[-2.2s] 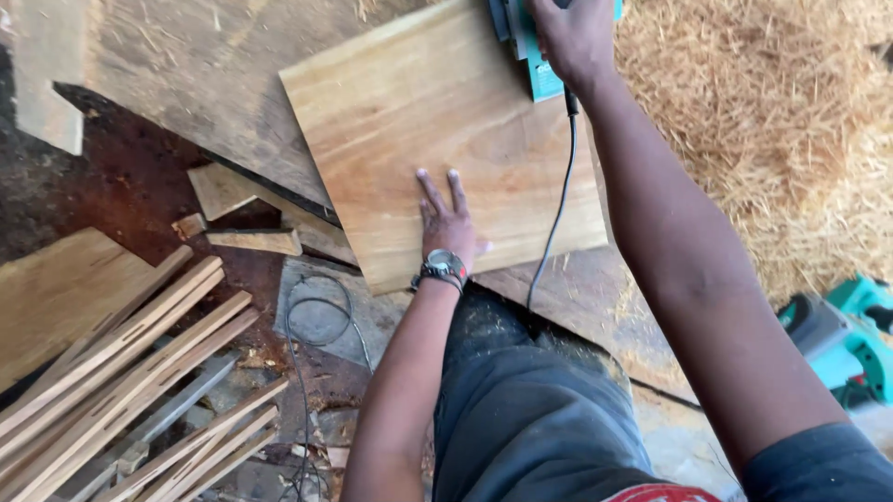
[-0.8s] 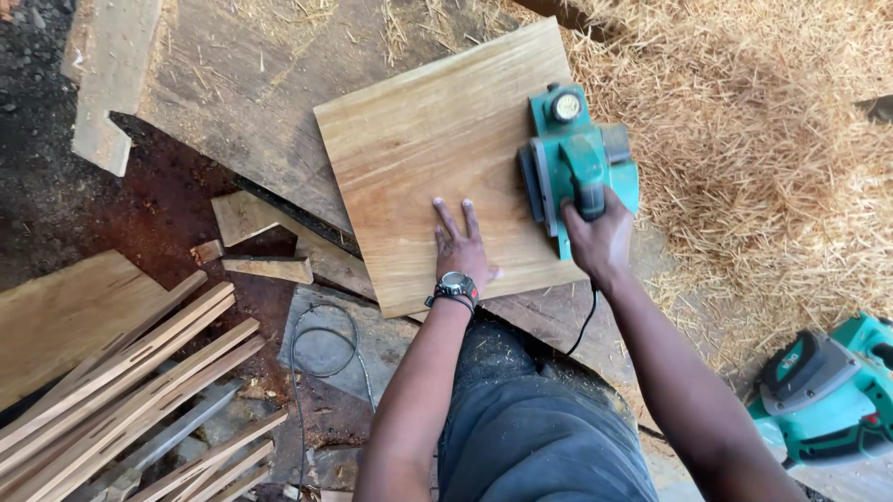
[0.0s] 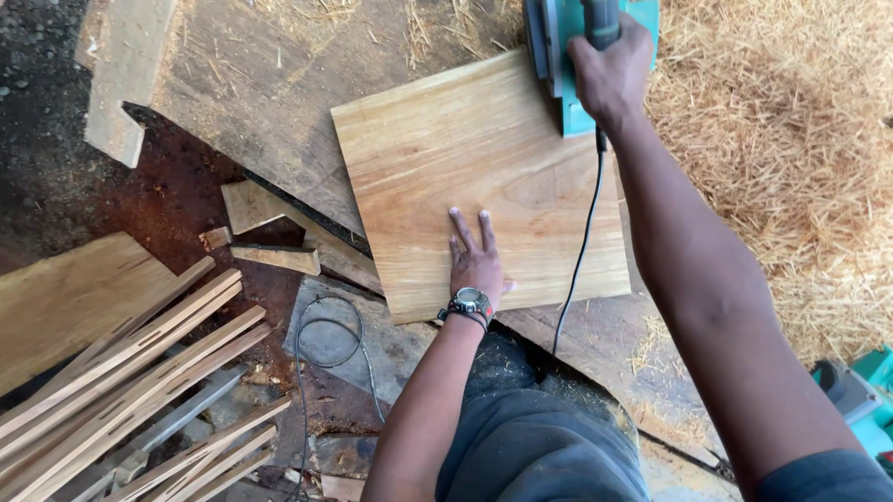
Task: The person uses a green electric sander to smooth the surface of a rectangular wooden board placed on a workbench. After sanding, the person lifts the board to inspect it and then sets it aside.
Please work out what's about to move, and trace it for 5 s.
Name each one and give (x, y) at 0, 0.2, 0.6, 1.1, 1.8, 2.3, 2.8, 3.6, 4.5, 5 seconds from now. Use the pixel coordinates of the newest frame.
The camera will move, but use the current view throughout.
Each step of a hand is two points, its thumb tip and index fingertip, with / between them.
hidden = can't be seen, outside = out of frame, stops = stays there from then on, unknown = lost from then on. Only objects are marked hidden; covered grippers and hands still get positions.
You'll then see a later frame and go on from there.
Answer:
green electric planer (sander): (589, 42) (590, 69) (601, 175) (601, 317) (572, 175) (563, 72) (579, 112) (628, 303) (603, 201) (595, 302)
right hand: (578, 39)/(600, 50) (574, 75)/(602, 77) (586, 205)/(600, 207) (587, 364)/(600, 368) (559, 209)/(572, 213) (548, 98)/(556, 98) (575, 82)/(592, 122) (654, 349)/(626, 361) (626, 205)/(595, 233) (612, 348)/(595, 362)

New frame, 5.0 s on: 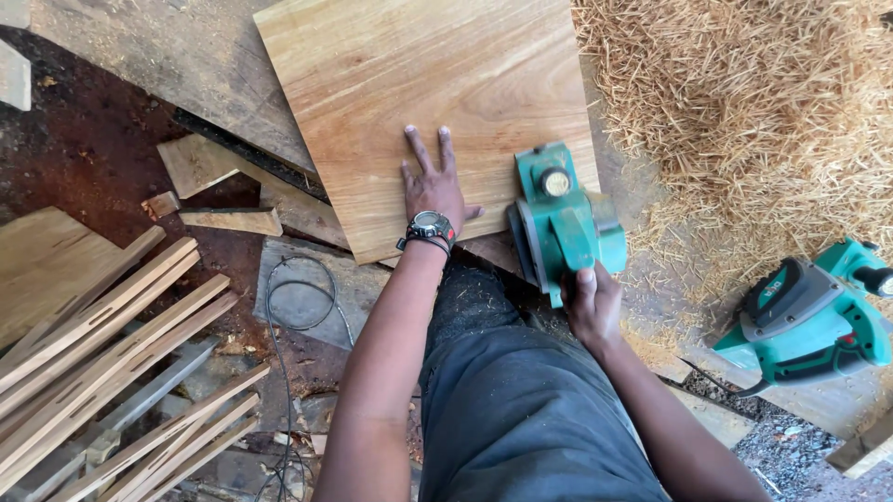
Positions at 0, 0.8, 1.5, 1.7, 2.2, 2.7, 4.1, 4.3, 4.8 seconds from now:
square wooden board: (433, 109) (422, 114) (427, 110) (427, 110) (425, 113) (443, 113) (447, 119) stops
green electric planer (sander): (565, 226) (541, 70) (597, 205) (588, 157) (560, 114) (562, 236) (521, 247) (516, 215) (490, 112)
left hand: (479, 214)/(442, 129) (476, 221)/(444, 127) (469, 217)/(441, 127) (469, 217)/(442, 126) (476, 217)/(441, 129) (395, 238)/(342, 225) (399, 240)/(358, 237) (403, 242)/(365, 241) (406, 237)/(368, 236)
right hand: (584, 271)/(567, 289) (557, 35)/(549, 94) (623, 245)/(596, 267) (614, 183)/(586, 218) (582, 112)/(558, 166) (578, 280)/(565, 294) (530, 282)/(528, 297) (522, 242)/(518, 263) (494, 111)/(484, 159)

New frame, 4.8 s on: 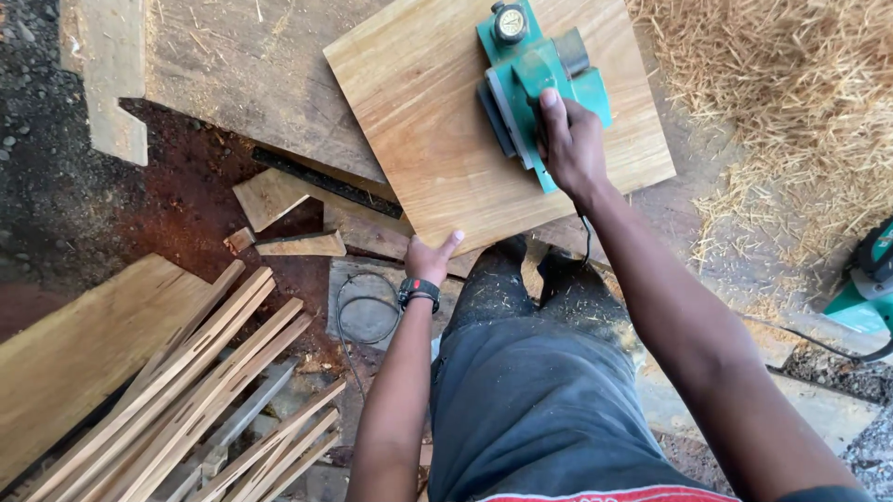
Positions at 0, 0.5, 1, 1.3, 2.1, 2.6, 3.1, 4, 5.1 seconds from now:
square wooden board: (498, 112) (495, 114) (501, 112) (500, 110) (522, 124) (518, 119) (516, 120) (512, 100) (486, 113)
green electric planer (sander): (541, 91) (570, 251) (534, 169) (516, 112) (540, 254) (495, 177) (491, 170) (484, 207) (756, 280)
left hand: (465, 232)/(428, 238) (462, 235)/(428, 243) (463, 237)/(429, 243) (466, 231)/(435, 238) (447, 229)/(443, 247) (419, 219)/(438, 248) (430, 220)/(439, 237) (428, 217)/(440, 245) (419, 180)/(417, 200)
right hand: (546, 88)/(539, 139) (581, 288)/(579, 306) (539, 190)/(539, 212) (518, 106)/(512, 128) (550, 289)/(548, 307) (502, 193)/(503, 216) (496, 176)/(494, 207) (485, 213)/(480, 228) (759, 283)/(758, 299)

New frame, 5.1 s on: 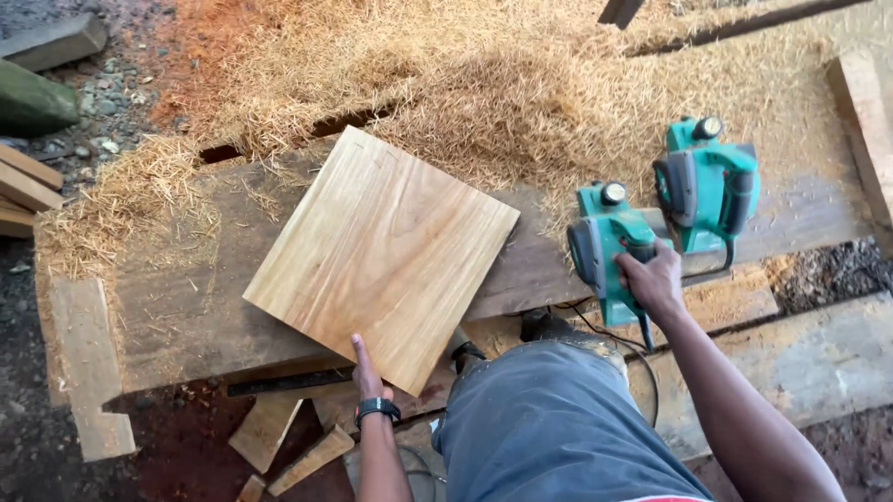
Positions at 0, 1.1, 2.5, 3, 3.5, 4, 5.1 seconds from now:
square wooden board: (382, 258) (359, 294) (372, 295) (385, 304) (343, 310) (345, 314) (300, 377)
green electric planer (sander): (614, 254) (601, 197) (609, 200) (609, 200) (609, 200) (609, 200) hidden
left hand: (355, 328)/(370, 346) (417, 314)/(430, 314) (445, 336)/(448, 343) (315, 462)/(327, 443) (417, 400)/(381, 363) (423, 413)/(390, 388) (426, 419)/(373, 446)
right hand: (614, 255)/(622, 265) (598, 201)/(606, 196) (517, 240)/(491, 298) (497, 335)/(496, 324) (437, 424)/(420, 387) (427, 313)/(390, 267) (434, 183)/(424, 185)

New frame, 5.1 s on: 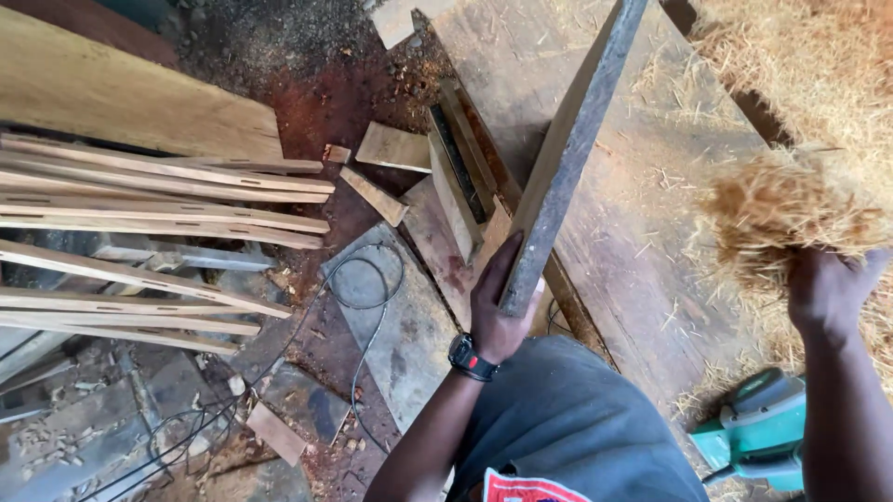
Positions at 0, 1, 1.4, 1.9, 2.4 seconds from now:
square wooden board: (565, 153) (514, 159) (553, 107) (512, 156) (560, 91)
handful of wood shavings: (788, 212) (585, 63) (459, 243) outside (447, 225)
left hand: (539, 279)/(515, 237) (483, 265)/(486, 221) (494, 278)/(478, 240) (467, 259)/(460, 216) (458, 238)/(471, 229)
right hand: (794, 228)/(788, 218) (573, 93)/(571, 81) (447, 269)/(457, 277) outside/(613, 9) (437, 257)/(456, 256)

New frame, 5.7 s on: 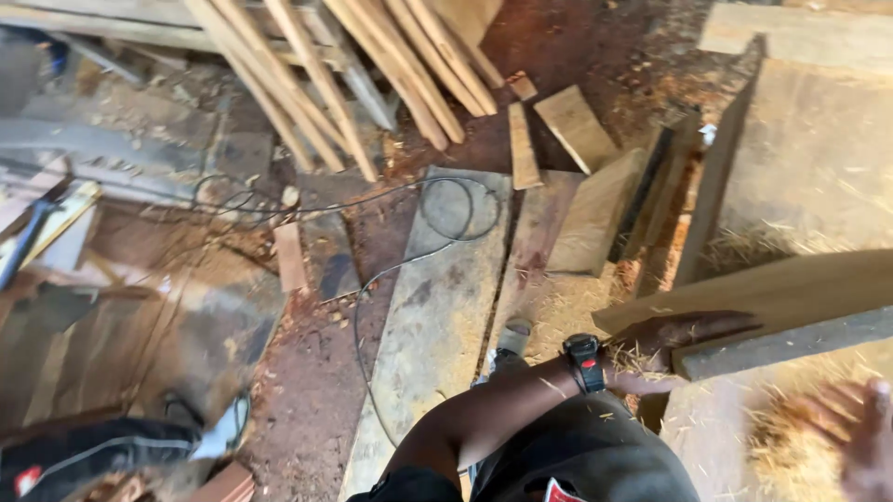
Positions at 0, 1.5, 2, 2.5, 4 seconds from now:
square wooden board: (774, 314) (787, 420) (810, 451) (800, 440) (658, 303)
left hand: (703, 380)/(747, 324) (677, 331)/(631, 341) (677, 409)/(636, 401) (681, 386)/(647, 376) (568, 302)/(528, 297)
right hand: (888, 383)/(823, 377) outside unknown

